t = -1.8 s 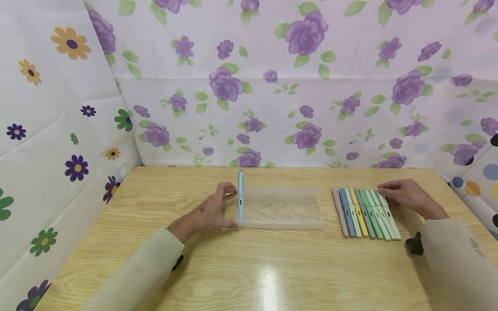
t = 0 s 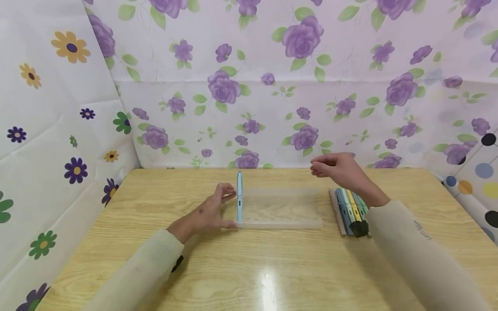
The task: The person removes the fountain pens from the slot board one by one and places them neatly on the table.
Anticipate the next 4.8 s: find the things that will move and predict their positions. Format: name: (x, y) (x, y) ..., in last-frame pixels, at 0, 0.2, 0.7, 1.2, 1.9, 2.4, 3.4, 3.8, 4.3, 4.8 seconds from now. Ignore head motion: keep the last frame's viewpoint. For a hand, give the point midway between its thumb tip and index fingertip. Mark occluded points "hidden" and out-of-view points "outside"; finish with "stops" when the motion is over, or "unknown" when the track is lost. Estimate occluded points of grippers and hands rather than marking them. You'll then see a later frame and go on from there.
light blue fountain pen: (240, 198) (240, 198) (240, 198) (240, 198) (240, 197) (249, 193) (344, 192) (371, 199) (392, 204) (394, 211)
right hand: (308, 164) (296, 163) (270, 166) (247, 173) (235, 176) (247, 168) (338, 161) (361, 168) (378, 176) (376, 185)

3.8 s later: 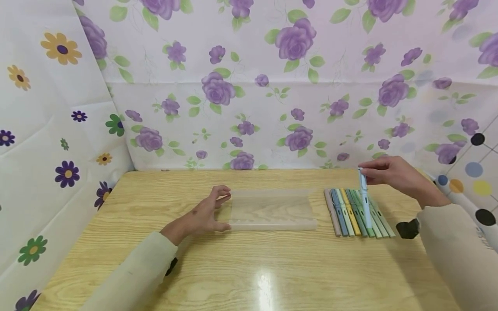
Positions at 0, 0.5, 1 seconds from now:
light blue fountain pen: (365, 199) (385, 203) (387, 211)
right hand: (355, 168) (371, 176) (370, 185)

